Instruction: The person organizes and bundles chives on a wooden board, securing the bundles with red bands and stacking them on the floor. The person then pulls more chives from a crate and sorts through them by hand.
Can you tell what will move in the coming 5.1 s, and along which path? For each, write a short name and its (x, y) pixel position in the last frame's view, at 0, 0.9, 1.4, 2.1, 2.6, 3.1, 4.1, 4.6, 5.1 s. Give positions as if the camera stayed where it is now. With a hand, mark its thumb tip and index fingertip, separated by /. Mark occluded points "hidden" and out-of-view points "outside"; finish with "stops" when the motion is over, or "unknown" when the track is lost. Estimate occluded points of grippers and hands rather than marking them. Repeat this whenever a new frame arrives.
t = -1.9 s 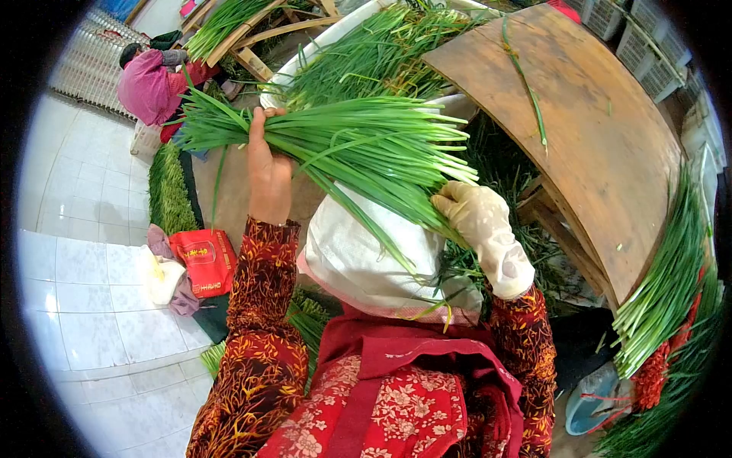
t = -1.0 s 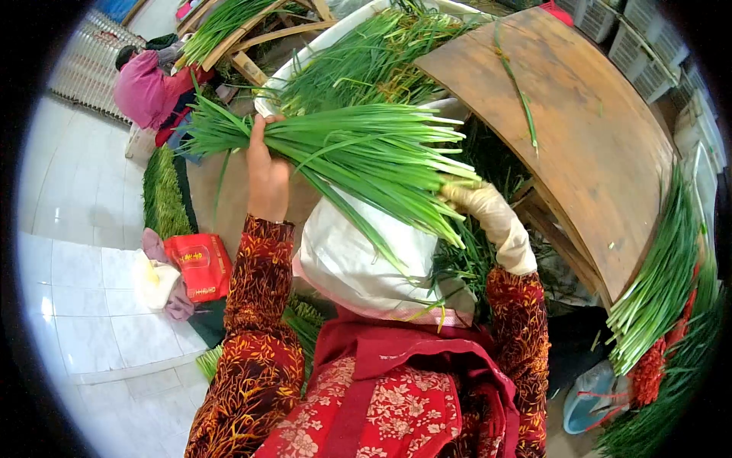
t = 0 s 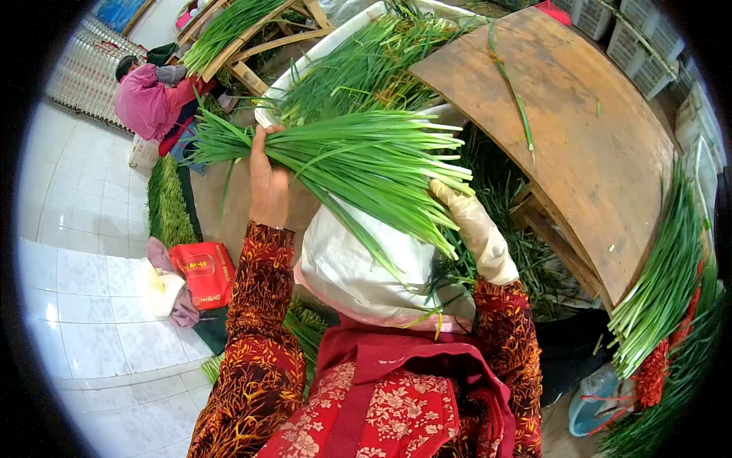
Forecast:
bunch of green chives: (349, 158) (348, 160) (340, 159) (337, 156) (338, 155) (335, 153) (334, 147) (336, 152) (336, 143)
left hand: (258, 126)/(265, 131) (259, 133)/(268, 139) (257, 138)/(269, 143) (246, 122)/(256, 126) (246, 123)/(256, 127) (248, 123)/(261, 129) (243, 112)/(256, 116) (247, 117)/(255, 123) (243, 102)/(255, 107)
right hand: (432, 185)/(423, 177) (485, 179)/(478, 189) (448, 192)/(444, 207) (450, 186)/(450, 211) (447, 207)/(445, 220) (424, 215)/(431, 203) (433, 214)/(429, 214) (434, 204)/(426, 204) (443, 222)/(442, 232)

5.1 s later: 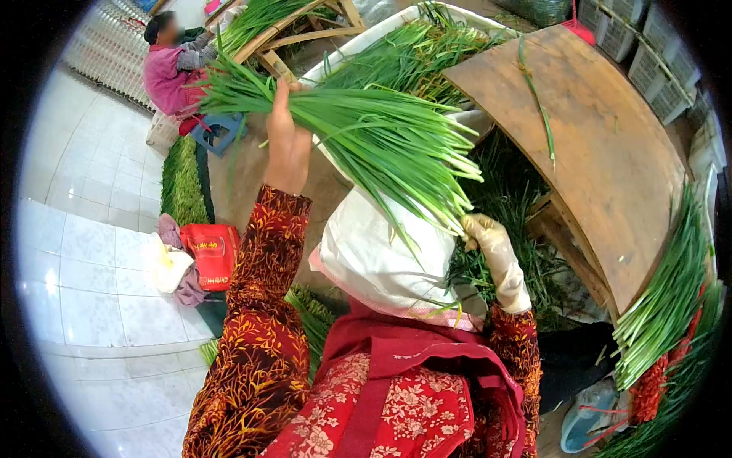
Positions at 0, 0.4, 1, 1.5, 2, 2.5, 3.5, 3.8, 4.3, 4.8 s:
bunch of green chives: (366, 133) (447, 84) (677, 289) (677, 333) (652, 315) (657, 302) stops
left hand: (281, 81)/(292, 87) outside unknown
right hand: (463, 219)/(461, 230) (571, 253)/(589, 228) (609, 391)/(640, 330) (637, 395)/(645, 381) (640, 373)/(649, 370) (639, 370)/(644, 369) (643, 374)/(638, 370) (627, 390)/(632, 390) (625, 366)/(643, 360) (636, 352)/(644, 354)

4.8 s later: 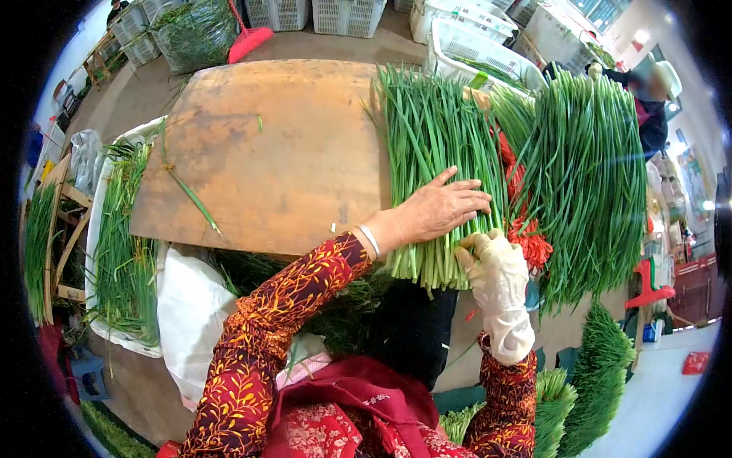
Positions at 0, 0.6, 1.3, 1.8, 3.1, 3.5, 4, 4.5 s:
bunch of green chives: hidden hidden hidden hidden (623, 158) (622, 158) (623, 157) (642, 156)
left hand: (472, 217)/(484, 209) (474, 219)/(487, 209) (478, 223)/(489, 212) (477, 224)/(488, 210) (471, 226)/(488, 211) (470, 227)/(488, 211) (472, 228)/(489, 211) (492, 218)/(505, 184)
right hand: (458, 253)/(470, 243) (464, 268)/(469, 263) outside unknown

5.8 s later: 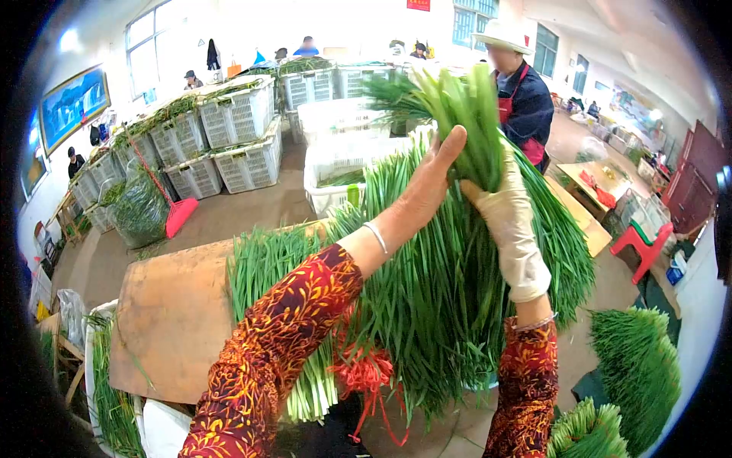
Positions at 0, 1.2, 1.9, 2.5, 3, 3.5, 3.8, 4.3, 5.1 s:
pile of trimmed chives: (269, 281) (269, 281) (269, 281) (269, 281) (269, 281) (269, 281) (269, 281) (249, 344) (233, 336)
bunch of green chives: (478, 166) (420, 221) (311, 296) (247, 338) (246, 340) (240, 344) (240, 344) (243, 341) (235, 333)
left hand: (448, 122)/(477, 125) (404, 148)/(414, 148) (202, 257)/(223, 237) (270, 364)/(296, 369) (241, 355)/(268, 347) (224, 353)/(245, 336) (216, 363)/(224, 337) (213, 356)/(209, 331) (215, 346)/(213, 325)
right hand: (461, 182)/(492, 135) (438, 236)/(439, 209) (498, 270)/(503, 245) (286, 411)/(295, 384) (290, 406)/(305, 381) (291, 378)/(325, 350) (300, 369)/(327, 348) (277, 358)/(316, 326) (223, 351)/(264, 322)

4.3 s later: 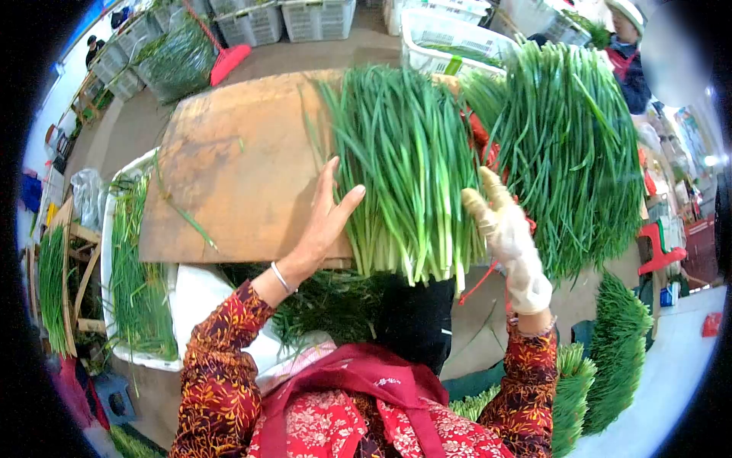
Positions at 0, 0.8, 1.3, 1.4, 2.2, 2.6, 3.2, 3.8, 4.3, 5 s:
pile of trimmed chives: (409, 177) (380, 166) (343, 175) (339, 175) (346, 177) stops
bunch of green chives: (409, 172) (381, 164) (342, 171) (338, 171) (350, 172) stops
left hand: (360, 189)/(335, 161) (369, 175)/(345, 152) (294, 186)/(283, 172) (287, 190)/(279, 176) (298, 196)/(297, 159) (365, 180)/(383, 162) (364, 183)/(381, 165) (294, 213)/(280, 163) (335, 298)/(308, 246) (329, 247)/(329, 201)
right hand: (465, 195)/(488, 171) (385, 181)/(420, 156) (380, 178)/(394, 157) (393, 184)/(399, 164) (349, 288)/(343, 252) (334, 239)/(329, 219) (341, 376)/(324, 371) (380, 351)/(385, 338) (364, 342)/(362, 333) (405, 306)/(422, 295)

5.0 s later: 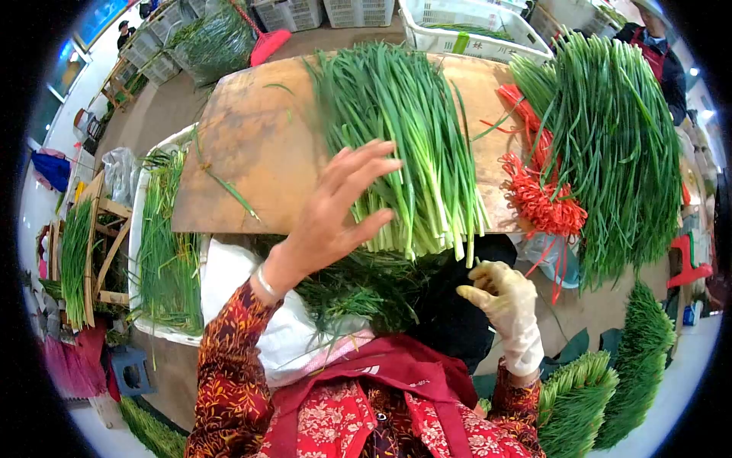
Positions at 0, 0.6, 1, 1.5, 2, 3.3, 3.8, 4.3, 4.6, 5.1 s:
red tying band: hidden hidden hidden hidden (568, 248) (550, 341) (428, 342) (399, 360) (410, 350) (401, 353)
left hand: (390, 215)/(395, 164) (454, 189)/(462, 185) (459, 184)/(471, 178) (502, 191)/(511, 174) (552, 220)/(557, 201) (488, 424)/(502, 406) (414, 342)/(414, 330) (389, 361)/(391, 347) (402, 343)/(401, 332) (396, 351)/(400, 336)
right hand: (460, 289)/(477, 278) (466, 255)/(474, 253) (470, 199)/(471, 184) (553, 223)/(558, 208) (581, 233)/(586, 216) (562, 188)/(558, 179) (428, 341)/(430, 329) (403, 359)/(401, 351) (410, 353)/(412, 344) (405, 355)/(409, 346)

